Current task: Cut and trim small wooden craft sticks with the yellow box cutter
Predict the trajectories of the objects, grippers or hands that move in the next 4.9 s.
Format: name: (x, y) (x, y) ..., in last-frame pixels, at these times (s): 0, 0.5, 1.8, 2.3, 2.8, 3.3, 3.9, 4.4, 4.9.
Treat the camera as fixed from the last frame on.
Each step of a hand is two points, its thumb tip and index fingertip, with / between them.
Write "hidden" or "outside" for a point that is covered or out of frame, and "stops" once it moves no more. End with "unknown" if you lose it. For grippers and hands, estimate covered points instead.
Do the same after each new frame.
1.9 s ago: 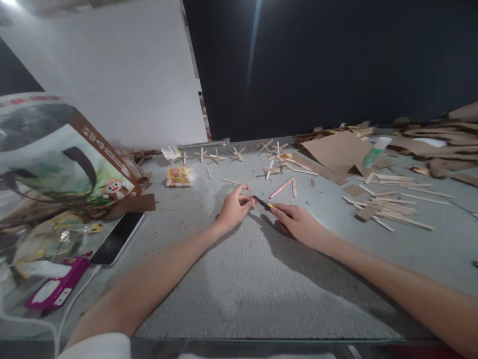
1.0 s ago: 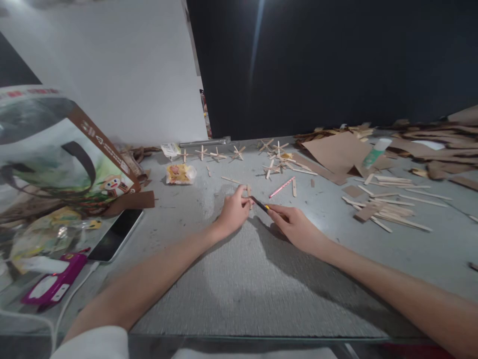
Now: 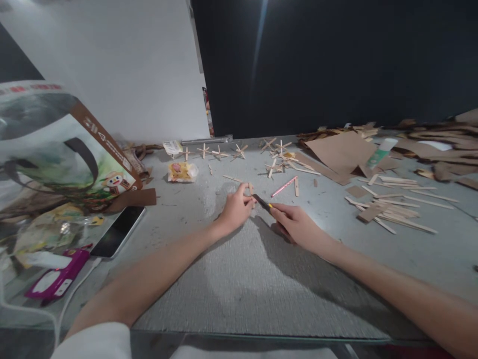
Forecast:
yellow and black box cutter: (272, 207) (276, 210) (281, 205) (280, 205) (284, 200) (285, 197) (286, 197) (287, 196) (280, 190)
small wooden craft stick: (251, 191) (251, 191) (252, 197) (254, 194) (262, 218) (263, 215) stops
left hand: (254, 200)/(254, 190) (256, 199)/(252, 189) (256, 187)/(252, 194) (260, 189)/(253, 199) (274, 206)/(261, 218) (274, 207)/(264, 215) (276, 208)/(266, 216) (274, 206)/(264, 213) (258, 205)/(264, 205)
right hand: (266, 208)/(264, 216) (272, 204)/(262, 209) (275, 197)/(266, 202) (275, 196)/(267, 204) (267, 205)/(279, 210) (269, 201)/(279, 207) (270, 200)/(280, 208) (271, 200)/(282, 208) (269, 196)/(278, 197)

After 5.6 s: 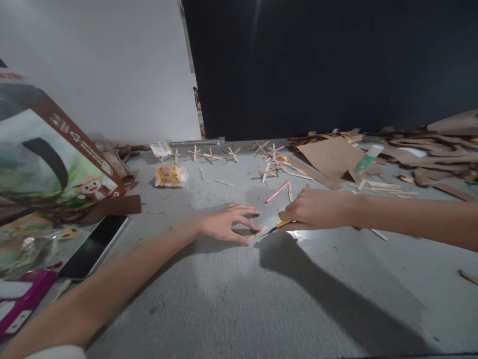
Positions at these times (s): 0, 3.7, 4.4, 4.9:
yellow and black box cutter: (285, 222) (273, 216) (275, 217) (273, 222)
small wooden craft stick: (258, 235) (249, 212) (251, 203) (252, 202)
left hand: (251, 246)/(261, 234) (243, 226)/(247, 212) (258, 212)/(259, 201) (257, 214)/(259, 199)
right hand: (280, 228)/(294, 228) (281, 229)/(283, 233) (274, 222)/(273, 229) (275, 228)/(274, 233)

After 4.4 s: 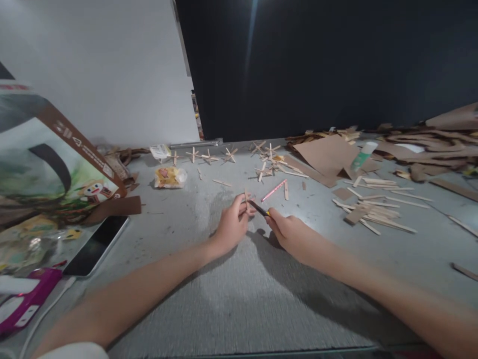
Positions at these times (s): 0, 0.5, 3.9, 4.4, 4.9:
left hand: (253, 211)/(254, 200) (252, 213)/(254, 198) (249, 219)/(251, 204) stops
right hand: (269, 220)/(268, 227) (269, 226)/(269, 231) (265, 232)/(269, 237) (269, 225)/(272, 236) (261, 221)/(269, 230)

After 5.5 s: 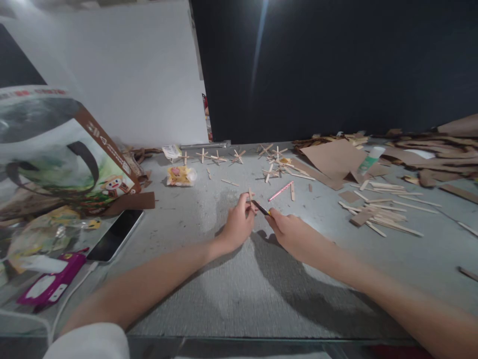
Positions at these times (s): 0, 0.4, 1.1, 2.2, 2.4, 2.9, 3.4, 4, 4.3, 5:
left hand: (254, 207)/(256, 199) (254, 206)/(252, 190) (254, 206)/(253, 190) (255, 212)/(258, 202) stops
right hand: (271, 219)/(271, 225) (271, 221)/(272, 225) (269, 222)/(270, 226) (280, 230)/(275, 235) (278, 230)/(270, 229) (281, 226)/(281, 230) (281, 227)/(281, 231) (280, 229)/(279, 233) (282, 229)/(277, 231) (278, 229)/(273, 231)

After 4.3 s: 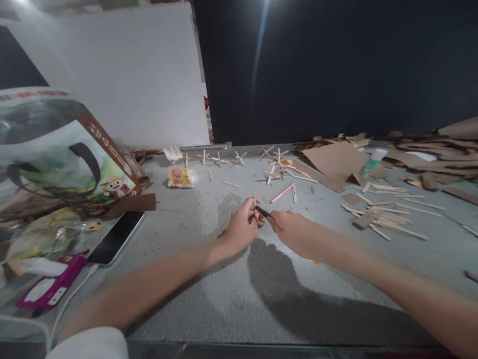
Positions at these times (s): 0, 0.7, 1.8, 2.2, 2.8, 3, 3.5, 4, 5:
yellow and black box cutter: (273, 218) (273, 219) (275, 212) (273, 211) (287, 222) (285, 232) (280, 243) (281, 243) (282, 230)
small wooden craft stick: (255, 203) (256, 203) (260, 202) (245, 198) (243, 210) (247, 213) (248, 216) (249, 217) (264, 238)
left hand: (262, 217)/(262, 207) (263, 214)/(262, 205) (266, 213)/(266, 204) (252, 203)/(247, 195) (259, 218)/(246, 211) (261, 221)/(246, 219) (264, 223)/(247, 222) (263, 223)/(246, 223) (265, 240)/(256, 244)
right hand: (285, 232)/(280, 234) (280, 232)/(276, 234) (297, 224)/(297, 235) (296, 227)/(287, 232) (276, 217)/(281, 226) (273, 224)/(281, 237) (267, 232)/(275, 245) (268, 231)/(277, 244) (275, 229)/(282, 238)

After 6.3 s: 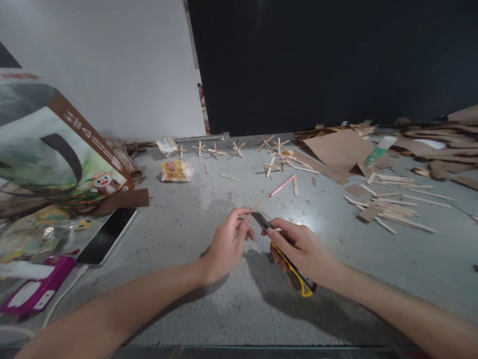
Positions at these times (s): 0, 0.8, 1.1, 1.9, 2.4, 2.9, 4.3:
yellow and black box cutter: (282, 250) (284, 255) (285, 256) (286, 256) (285, 246) (283, 228) (284, 251)
left hand: (250, 218)/(251, 216) (248, 217)/(237, 237) (249, 219)/(237, 239) (252, 217)/(242, 238) (254, 216)/(248, 238) (256, 219)/(252, 243) (251, 221)/(251, 239)
right hand: (264, 232)/(271, 244) (265, 235)/(275, 248) (263, 237)/(273, 250) (266, 234)/(274, 248) (271, 227)/(279, 244) (275, 224)/(282, 238) (268, 235)/(277, 253)

